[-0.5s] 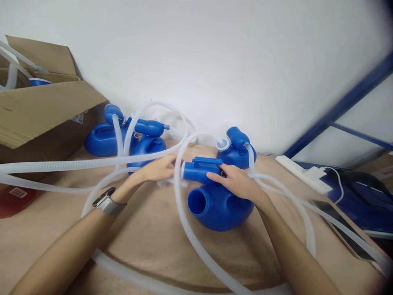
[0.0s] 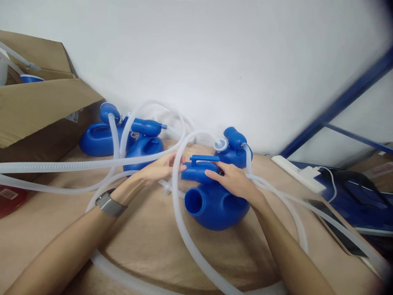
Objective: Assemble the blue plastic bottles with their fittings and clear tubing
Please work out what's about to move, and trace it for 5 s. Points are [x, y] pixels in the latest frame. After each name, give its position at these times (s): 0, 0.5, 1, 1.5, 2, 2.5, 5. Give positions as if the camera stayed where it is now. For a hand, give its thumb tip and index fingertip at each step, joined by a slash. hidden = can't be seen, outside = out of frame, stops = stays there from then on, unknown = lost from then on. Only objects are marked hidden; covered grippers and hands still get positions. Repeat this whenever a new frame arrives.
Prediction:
blue funnel fitting: [200, 171] [202, 168] [199, 170] [197, 166] [201, 163] [203, 165] [197, 150]
clear corrugated tube: [141, 288] [141, 288] [141, 288] [308, 217] [316, 224] [320, 227] [323, 223]
left hand: [190, 167]/[184, 164] [179, 169]/[179, 165] [193, 163]/[193, 154] [194, 174]/[196, 156] [200, 170]/[198, 154] [201, 175]/[201, 157] [190, 158]/[188, 150]
right hand: [203, 168]/[209, 170] [208, 167]/[215, 172] [204, 178]/[202, 157] [215, 164]/[212, 164] [223, 160]/[211, 159] [221, 159]/[212, 153] unknown

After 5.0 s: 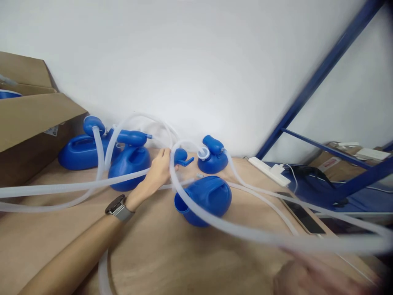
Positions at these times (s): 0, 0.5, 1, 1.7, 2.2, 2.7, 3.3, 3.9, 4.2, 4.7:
blue funnel fitting: [181, 157] [186, 169] [190, 171] stops
blue funnel fitting: [213, 145] [213, 145] [213, 145] [213, 145] [213, 145] [213, 145] [213, 145] [213, 145] [213, 145] [235, 120]
clear corrugated tube: hidden [283, 148] [207, 262] [201, 250] [179, 251] [231, 202] [225, 220] [214, 225] [198, 257] [168, 234]
left hand: [175, 164]/[173, 157] [182, 174]/[185, 165] [196, 156]/[195, 153] [203, 149]/[208, 145] [203, 158]/[210, 152] [205, 138]/[210, 140] [215, 142]/[220, 143] [192, 139]/[197, 136] [168, 159]/[179, 156] [194, 153]/[195, 143]

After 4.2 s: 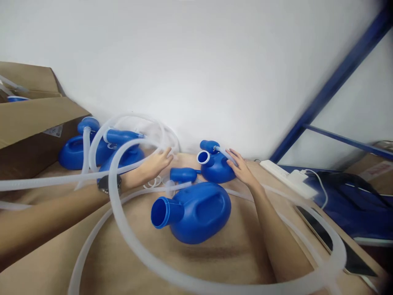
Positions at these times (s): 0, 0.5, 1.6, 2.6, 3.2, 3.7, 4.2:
blue funnel fitting: [209, 147] [229, 113] [191, 147] [193, 150] [193, 151] [195, 150] [199, 155]
clear corrugated tube: [184, 280] [140, 252] [194, 248] [182, 268] [196, 263] [193, 263] [207, 174]
left hand: [162, 161]/[174, 157] [184, 154]/[187, 143] [187, 152]/[189, 135] [183, 148]/[193, 139] [191, 156]/[190, 138] [193, 158]/[193, 133] [203, 167]/[194, 144]
right hand: [227, 158]/[225, 151] [246, 137]/[242, 130] [220, 146]/[214, 147] [219, 146]/[214, 149] [221, 148]/[217, 149] [206, 156]/[208, 145] [212, 155]/[231, 157]

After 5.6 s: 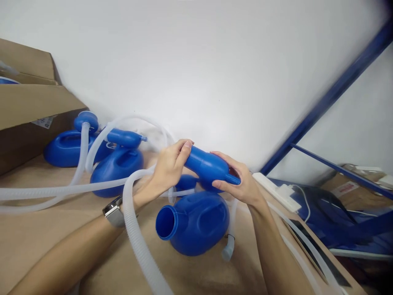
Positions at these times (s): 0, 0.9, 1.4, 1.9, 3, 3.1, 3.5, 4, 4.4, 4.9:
blue funnel fitting: [209, 166] [217, 177] [199, 178] [198, 180] [240, 156] [225, 162] [182, 180] [180, 163] [182, 168] [182, 168]
translucent lid with ring strap: hidden [168, 176] hidden hidden [143, 213] stops
white plastic ring: hidden hidden [205, 166] [205, 166] [205, 166] [205, 166] [205, 166] [205, 166] [205, 166] [212, 173]
left hand: [189, 142]/[194, 147] [168, 151]/[169, 149] unknown
right hand: [208, 182]/[206, 152] [223, 183]/[210, 161] [202, 189]/[196, 165] [200, 191]/[196, 166] [245, 165]/[241, 147] [228, 170]/[225, 150] [186, 194]/[181, 166] [209, 170]/[208, 164] [203, 175]/[207, 166] [200, 178]/[204, 168]

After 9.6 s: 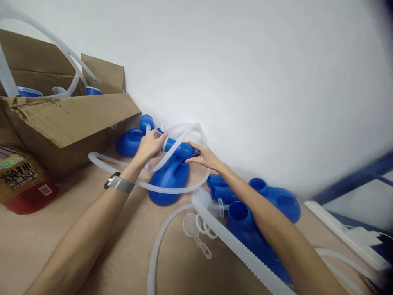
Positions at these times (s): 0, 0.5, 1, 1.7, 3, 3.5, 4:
blue funnel fitting: [180, 149] [182, 150] [187, 152] [180, 151] stops
clear corrugated tube: [144, 185] [144, 185] [144, 185] [144, 185] [118, 170] [118, 170] [121, 170]
translucent lid with ring strap: [165, 143] [161, 137] [178, 142] [166, 142] [196, 195] stops
left hand: [167, 134]/[165, 138] [156, 128]/[156, 125] [184, 134]/[181, 149] [176, 148]/[159, 149] [182, 156]/[184, 141] stops
right hand: [184, 162]/[183, 142] [186, 162]/[185, 143] [186, 161]/[185, 142] [185, 163]/[182, 143] [193, 153]/[193, 154] [194, 157]/[194, 160] [196, 157]/[198, 164]

